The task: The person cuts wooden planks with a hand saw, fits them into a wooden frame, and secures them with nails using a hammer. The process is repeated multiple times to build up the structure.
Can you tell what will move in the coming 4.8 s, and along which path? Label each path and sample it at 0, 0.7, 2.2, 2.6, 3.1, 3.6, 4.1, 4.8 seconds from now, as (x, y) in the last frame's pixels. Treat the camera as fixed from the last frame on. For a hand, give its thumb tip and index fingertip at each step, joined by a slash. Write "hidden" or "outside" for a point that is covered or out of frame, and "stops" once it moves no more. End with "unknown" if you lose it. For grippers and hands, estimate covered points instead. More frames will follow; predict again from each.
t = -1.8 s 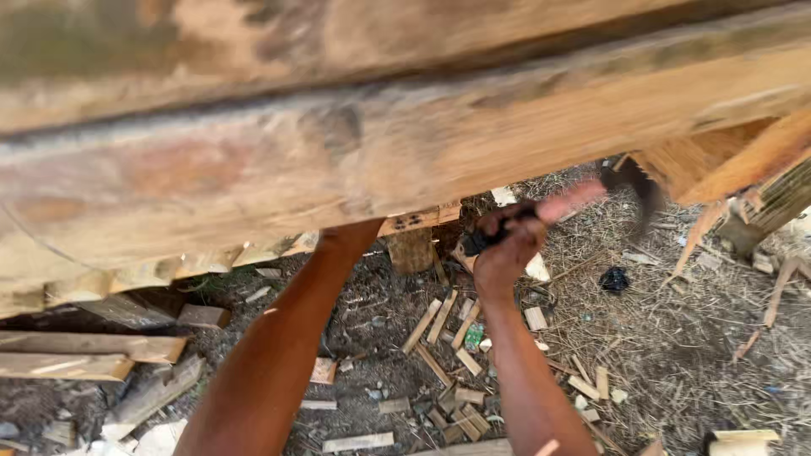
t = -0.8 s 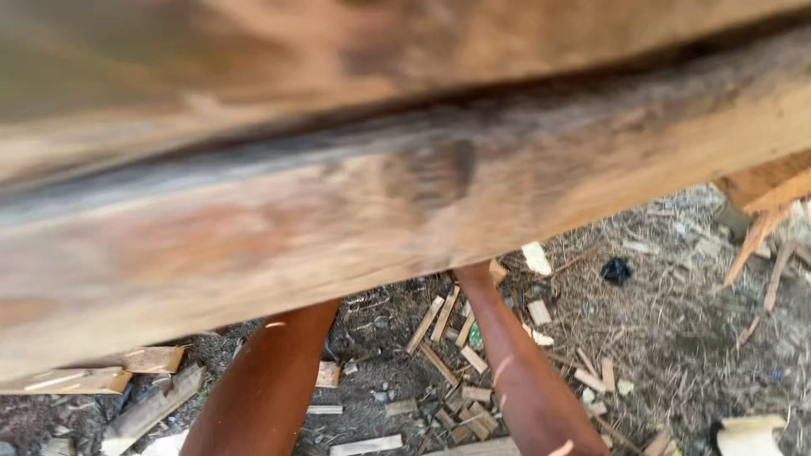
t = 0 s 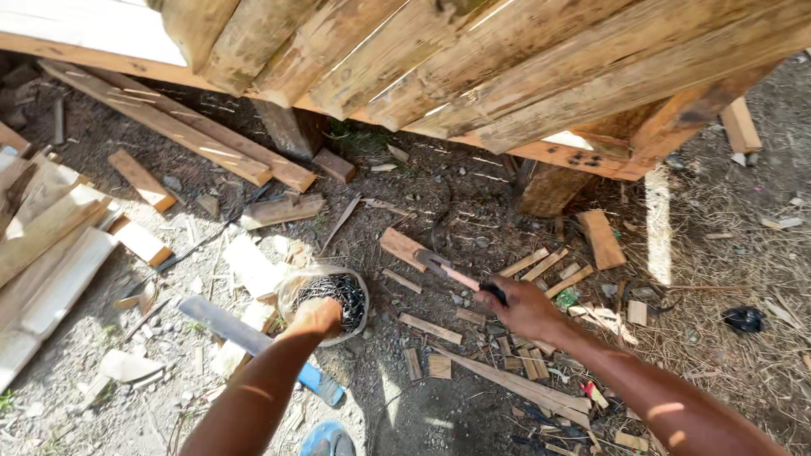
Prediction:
claw hammer with pink and black handle: (459, 277) (437, 289) (515, 224) (510, 220) (525, 233) (508, 259) (521, 213) (496, 224)
small metal nail: hidden hidden (469, 170) (471, 169) (473, 159) (469, 151) (469, 152) hidden
left hand: (328, 323)/(327, 324) (329, 302)/(325, 308) (476, 164)/(474, 158) (478, 163)/(475, 158) (470, 155)/(467, 153) (462, 147)/(463, 147) (458, 159)/(463, 146) (444, 181)/(450, 160)
right hand: (478, 300)/(483, 295) (455, 309)/(462, 306) (559, 233)/(572, 216) (544, 232)/(556, 216) (565, 243)/(583, 227) (550, 259)/(569, 241) (549, 243)/(570, 232) (534, 226)/(548, 214)

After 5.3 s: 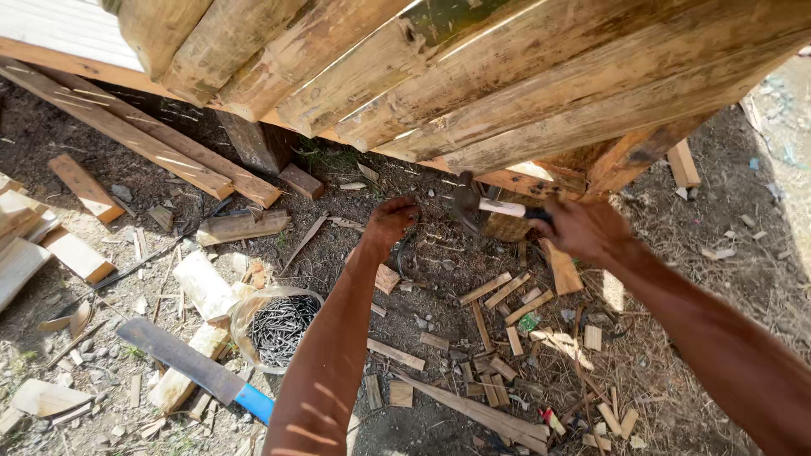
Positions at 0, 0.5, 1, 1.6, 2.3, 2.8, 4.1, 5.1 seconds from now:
claw hammer with pink and black handle: (502, 208) (486, 278) (440, 323) (432, 328) (422, 335) stops
machete with blue handle: (203, 369) (203, 369) (203, 369) (203, 369) (203, 369) (203, 369) (203, 369) (257, 368)
long tan bamboo slat: hidden hidden outside outside outside outside outside (137, 344)
short pale bamboo offcut: (205, 286) (205, 286) (205, 286) (205, 286) (187, 264) (214, 287) (224, 286) (224, 286)
left hand: (410, 220)/(414, 204) (397, 227)/(402, 215) (380, 268)/(394, 261) (208, 282)/(207, 276) (215, 273)/(177, 262) (210, 273)/(201, 265) outside (207, 319)/(183, 256)
right hand: (523, 238)/(548, 232) (508, 268)/(520, 249) (468, 336)/(478, 315) (317, 335)/(322, 335) (254, 345)/(268, 341) (228, 338)/(237, 334) (69, 329)/(84, 332) (248, 392)/(261, 382)

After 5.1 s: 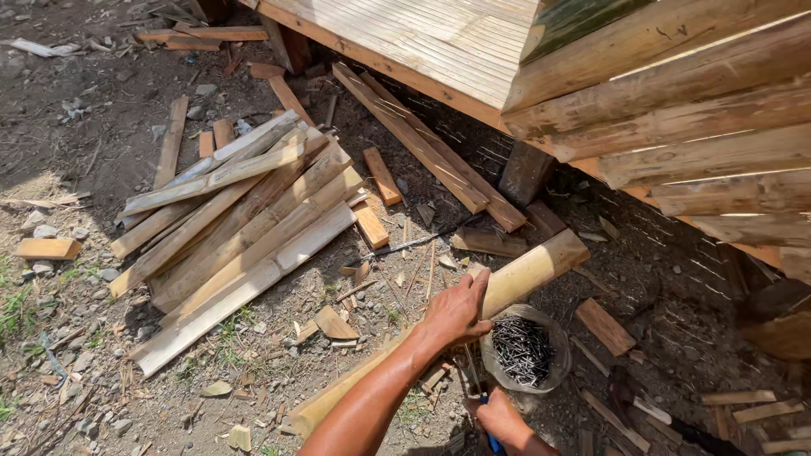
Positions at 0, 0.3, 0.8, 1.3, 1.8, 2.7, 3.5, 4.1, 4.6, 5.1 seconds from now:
machete with blue handle: (476, 380) (553, 378) outside outside outside outside outside outside outside outside
long tan bamboo slat: (444, 327) (587, 326) outside outside outside outside outside outside outside outside
left hand: (489, 325)/(483, 265) (609, 324)/(601, 271) (732, 399)/(717, 362) outside/(779, 304) outside/(783, 292) outside outside outside outside outside
right hand: (467, 399)/(475, 394) (536, 384)/(528, 382) outside outside outside outside outside outside outside outside

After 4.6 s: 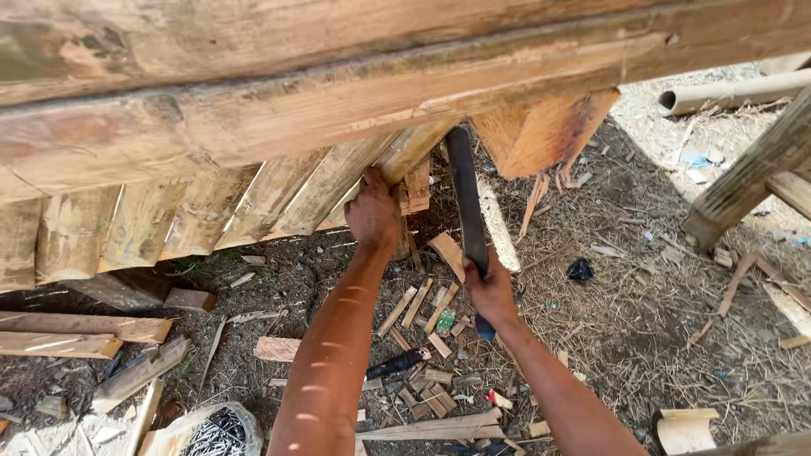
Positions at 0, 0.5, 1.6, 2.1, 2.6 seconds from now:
machete with blue handle: (470, 222) (455, 243) outside outside outside
long tan bamboo slat: (408, 152) (394, 152) outside outside outside
left hand: (399, 185)/(376, 171) (369, 197)/(335, 168) outside outside outside
right hand: (465, 260)/(468, 249) (455, 284)/(454, 285) outside outside outside

